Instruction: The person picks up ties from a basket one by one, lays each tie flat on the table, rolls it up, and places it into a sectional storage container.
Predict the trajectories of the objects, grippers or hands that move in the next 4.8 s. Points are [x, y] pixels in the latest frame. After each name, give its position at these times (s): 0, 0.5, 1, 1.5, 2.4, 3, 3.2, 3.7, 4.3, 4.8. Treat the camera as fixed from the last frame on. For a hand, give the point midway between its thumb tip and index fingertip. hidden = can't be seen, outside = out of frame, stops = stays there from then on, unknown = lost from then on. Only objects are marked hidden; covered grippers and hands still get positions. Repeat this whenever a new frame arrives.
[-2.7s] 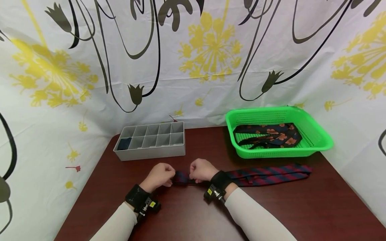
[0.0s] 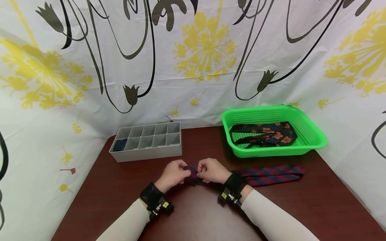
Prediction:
red and navy striped tie: [251, 177] [256, 178] [257, 178] [265, 178] [196, 174] [195, 174] [196, 175] [197, 174] stops
left hand: [191, 173] [200, 179] [207, 179] [209, 182] [197, 178] stops
right hand: [201, 177] [205, 176] [210, 177] [216, 177] [201, 180] [200, 177] [203, 179] [204, 180] [205, 180] [207, 181]

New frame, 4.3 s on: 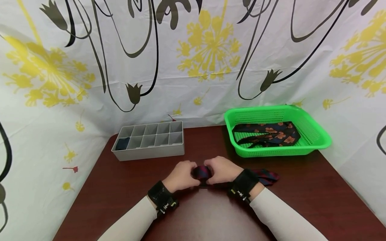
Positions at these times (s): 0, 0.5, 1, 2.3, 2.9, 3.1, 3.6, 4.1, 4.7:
left hand: [201, 179] [201, 179] [201, 178] [201, 179] [197, 171] [196, 172] [197, 176] [194, 176] [193, 176]
right hand: [208, 180] [210, 181] [209, 180] [207, 179] [211, 178] [212, 177] [214, 177] [231, 170] [223, 164]

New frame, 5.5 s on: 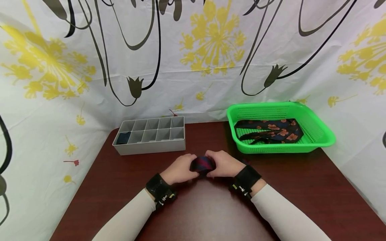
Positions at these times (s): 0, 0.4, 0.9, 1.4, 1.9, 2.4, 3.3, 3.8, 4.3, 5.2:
left hand: [201, 169] [202, 170] [199, 173] [200, 172] [201, 173] [201, 173] [202, 173] [202, 174] [204, 173] [204, 159]

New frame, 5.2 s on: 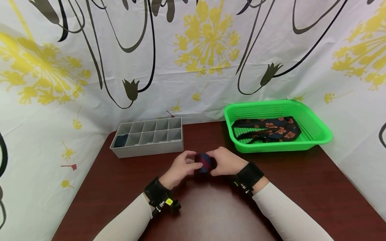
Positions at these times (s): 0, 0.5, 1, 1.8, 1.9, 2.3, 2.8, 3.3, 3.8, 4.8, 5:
red and navy striped tie: [204, 163] [196, 159] [163, 134] [132, 134] [132, 134] [133, 135] [134, 135] [136, 135] stops
left hand: [202, 160] [197, 155] [159, 133] [130, 132] [131, 132] [131, 133] [133, 133] [134, 134] [135, 135] [136, 141] [134, 140]
right hand: [209, 170] [202, 161] [201, 152] [201, 157] [201, 158] [200, 160] [200, 163] stops

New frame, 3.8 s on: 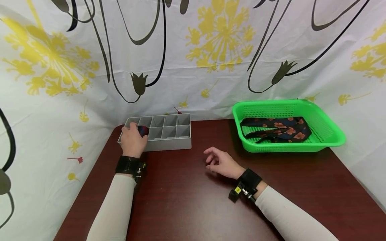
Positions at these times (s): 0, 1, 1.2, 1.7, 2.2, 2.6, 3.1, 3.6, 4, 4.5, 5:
dark tie with orange flowers: [280, 129] [280, 129] [280, 129] [280, 129] [280, 129] [280, 129] [294, 129] [274, 133] [267, 135] [268, 139] [275, 140]
left hand: [142, 131] [143, 136] [141, 136] [157, 127] [229, 147] [251, 143] [251, 145] [250, 143] [248, 138] [254, 140] [254, 138]
right hand: [208, 162] [208, 162] [208, 163] [229, 139] [272, 127] [265, 136] [264, 138] [270, 136] [264, 133] [259, 134] [264, 130]

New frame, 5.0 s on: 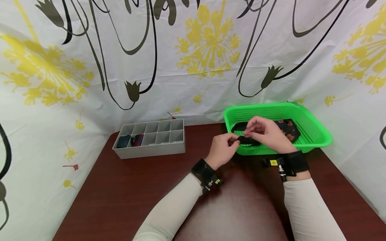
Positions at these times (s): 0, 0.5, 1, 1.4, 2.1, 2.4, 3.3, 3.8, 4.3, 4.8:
dark tie with orange flowers: [249, 139] [241, 131] [227, 120] [220, 122] [206, 125] [208, 134] [187, 158] [171, 181] [178, 173] [176, 182]
left hand: [243, 140] [227, 125] [178, 110] [153, 113] [118, 122] [123, 130] [117, 157] [92, 161] [99, 158] [113, 162]
right hand: [251, 132] [241, 137] [255, 126] [266, 120] [283, 114] [290, 109] [230, 161] [200, 183] [215, 164] [233, 183]

